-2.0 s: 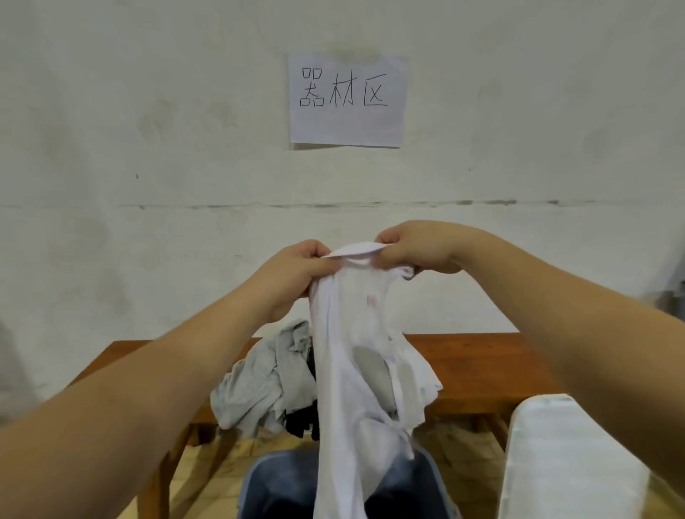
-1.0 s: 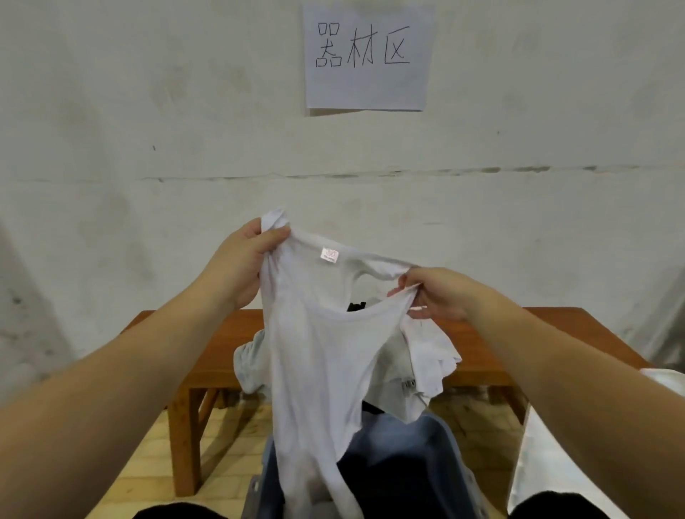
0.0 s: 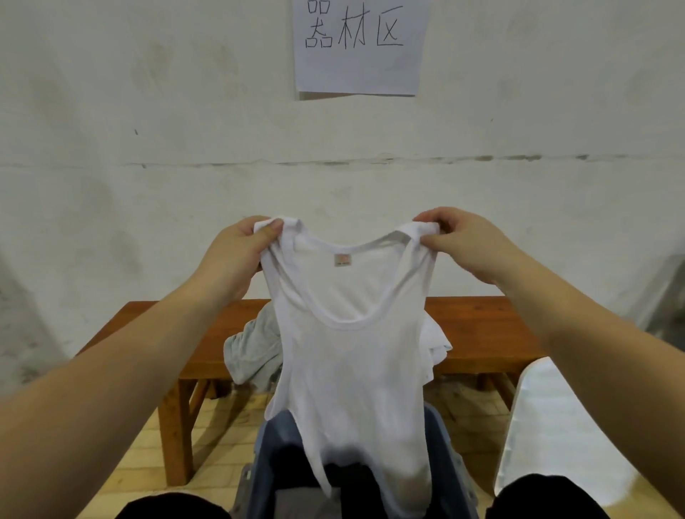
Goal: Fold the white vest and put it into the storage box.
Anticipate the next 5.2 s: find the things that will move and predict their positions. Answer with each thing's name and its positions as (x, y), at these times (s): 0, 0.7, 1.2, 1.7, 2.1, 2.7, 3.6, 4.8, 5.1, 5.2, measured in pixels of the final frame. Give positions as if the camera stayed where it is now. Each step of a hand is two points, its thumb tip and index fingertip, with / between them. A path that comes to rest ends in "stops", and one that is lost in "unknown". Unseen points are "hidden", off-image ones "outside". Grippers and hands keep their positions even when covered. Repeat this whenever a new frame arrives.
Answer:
white vest: (353, 358) (352, 358) (336, 371) (314, 374) (338, 376) (357, 380) (366, 377) (343, 397) (336, 390) (336, 387)
left hand: (279, 218)/(288, 222) (349, 236)/(352, 238) (330, 231)/(334, 236) (272, 226)/(278, 234) (267, 226)/(272, 229) (326, 230)/(336, 233) (281, 331)/(287, 327) (202, 323)/(207, 325) (219, 339)/(225, 328) (220, 339)/(225, 330)
right hand: (425, 239)/(413, 226) (348, 212)/(363, 218) (357, 361)/(342, 355) (379, 371)/(385, 375) (402, 329)/(407, 336) (352, 315)/(346, 316) (416, 300)/(407, 300) (462, 323)/(453, 318) (457, 320)/(449, 311) (460, 314)/(452, 310)

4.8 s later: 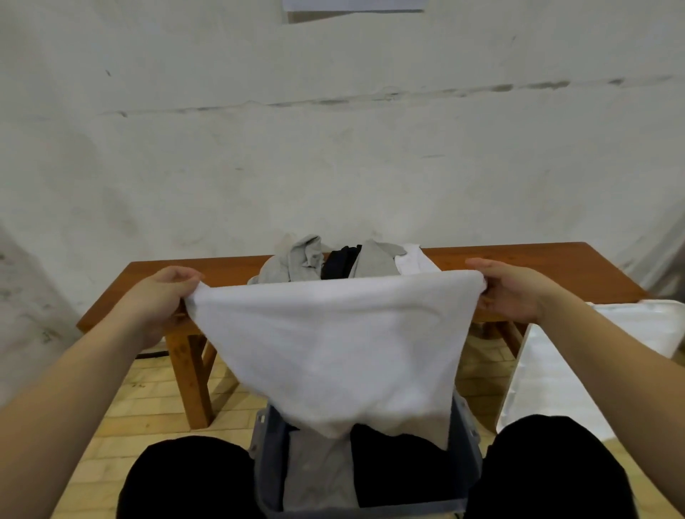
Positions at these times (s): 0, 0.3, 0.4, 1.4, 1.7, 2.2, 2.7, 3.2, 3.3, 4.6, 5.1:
white vest: (348, 348) (340, 341) (340, 338) (353, 280) (362, 299) (356, 293) (374, 292) (355, 291) (350, 291) (369, 241) (366, 283)
left hand: (198, 279)/(204, 280) (217, 294)/(223, 283) (218, 294)/(223, 285) (188, 131)/(209, 134) (338, 114)/(359, 125) (366, 151)/(375, 172) (357, 304)/(349, 253) (296, 222)/(303, 229) (293, 212)/(301, 222) (322, 177)/(325, 177) (326, 264)/(329, 263)
right hand: (473, 271)/(463, 267) (468, 268)/(459, 260) (471, 262)/(462, 258) (499, 94)/(480, 107) (366, 147)/(354, 141) (355, 171)/(358, 166) (380, 162)/(391, 164) (426, 196)/(421, 177) (428, 205)/(422, 208) (415, 163)/(415, 166) (406, 265)/(405, 267)

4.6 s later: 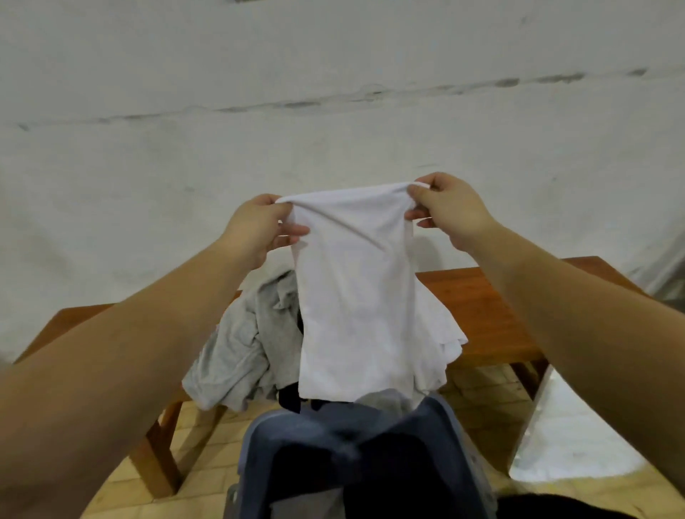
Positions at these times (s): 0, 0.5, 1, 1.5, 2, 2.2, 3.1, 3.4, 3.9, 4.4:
white vest: (355, 291) (346, 325) (323, 329) (335, 334) (358, 344) (379, 346) (411, 368) (428, 421) (394, 471) (371, 446)
left hand: (288, 209)/(292, 208) (300, 316)/(305, 316) (296, 375)/(302, 371) (299, 372)/(301, 377) (321, 364)/(327, 356) (334, 332)/(345, 329) (342, 337)/(337, 339) (314, 398)/(321, 392) (352, 496)/(353, 494) (360, 515)/(356, 516)
right hand: (412, 186)/(412, 190) (404, 314)/(402, 316) (396, 380)/(393, 376) (400, 368)/(405, 362) (401, 363)/(403, 374) (420, 354)/(392, 373) (405, 348)/(377, 360) (404, 420)/(394, 421) (434, 512)/outside (430, 515)/(436, 516)

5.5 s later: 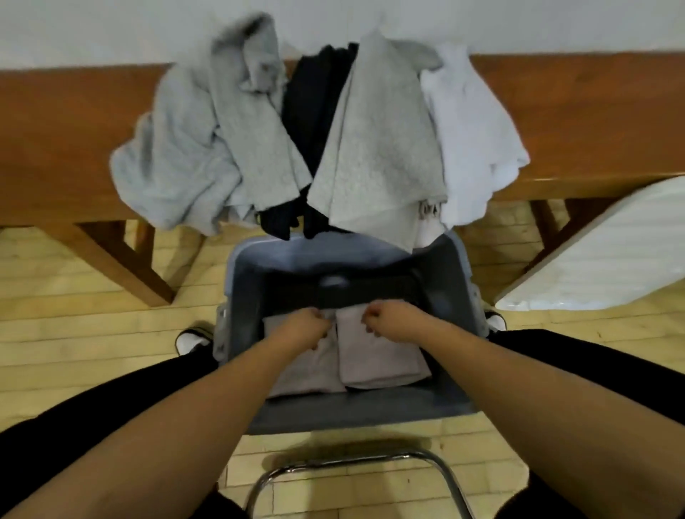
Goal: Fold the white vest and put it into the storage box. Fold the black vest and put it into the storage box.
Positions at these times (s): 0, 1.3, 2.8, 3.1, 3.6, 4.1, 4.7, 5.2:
left hand: (331, 321)/(328, 331) (302, 104)/(291, 121) unknown
right hand: (366, 320)/(365, 327) (338, 137)/(359, 118) unknown

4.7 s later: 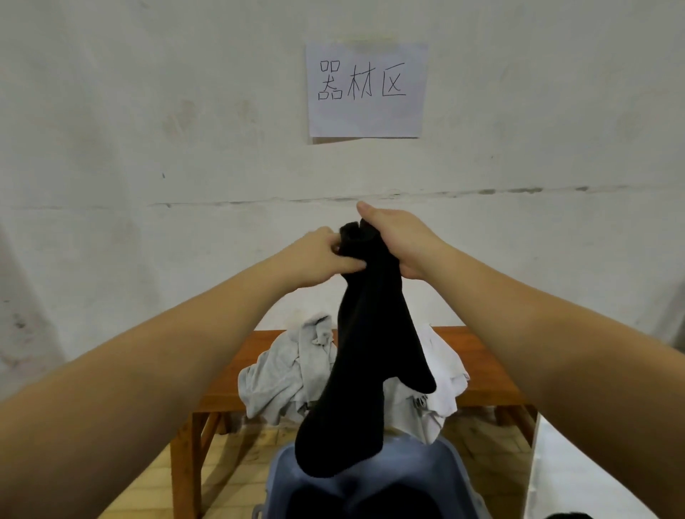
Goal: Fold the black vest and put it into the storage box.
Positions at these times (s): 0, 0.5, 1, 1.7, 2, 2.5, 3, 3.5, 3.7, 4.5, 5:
black vest: (364, 348) (354, 359) (351, 329) (344, 368) (363, 360) (327, 366) (337, 357) (369, 369) (377, 370) (373, 385) (346, 383)
left hand: (363, 258)/(356, 250) (315, 231)/(322, 222) (277, 254)/(285, 243) (305, 254)/(307, 254) (332, 233)/(337, 230) (295, 238)/(295, 238) (266, 257)/(262, 257) (298, 277)/(293, 279) (320, 257)/(322, 277) (355, 241)/(368, 254) (306, 222)/(318, 229)
right hand: (359, 203)/(354, 230) (401, 294)/(388, 300) (448, 271)/(438, 270) (428, 303)/(407, 286) (341, 308)/(357, 306) (401, 349)/(402, 350) (440, 317)/(447, 324) (411, 241)/(420, 253) (396, 202)/(394, 211) (411, 235)/(417, 262) (428, 306)/(419, 311)

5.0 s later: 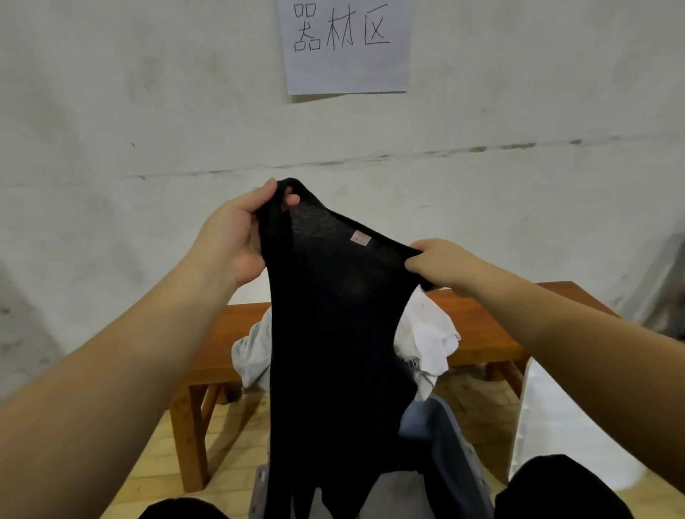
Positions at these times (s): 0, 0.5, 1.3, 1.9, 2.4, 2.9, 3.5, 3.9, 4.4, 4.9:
black vest: (334, 348) (359, 343) (361, 346) (358, 370) (337, 364) (320, 367) (344, 357) (364, 375) (343, 368) (348, 352)
left hand: (281, 182)/(295, 190) (277, 204)/(285, 213) (271, 215)/(280, 214) (350, 231)/(361, 223) (305, 218)/(319, 213) (249, 218)/(254, 213) (319, 244)/(309, 250) (328, 363)/(330, 360) (250, 295)/(258, 291) (193, 278)/(203, 280)
right hand: (416, 268)/(407, 273) (422, 237)/(415, 243) (433, 207)/(422, 211) (345, 207)/(350, 212) (369, 379)/(361, 376) (402, 333)/(402, 339) (346, 298)/(337, 295) (379, 265)/(366, 261) (432, 275)/(427, 278) (474, 259)/(467, 266)

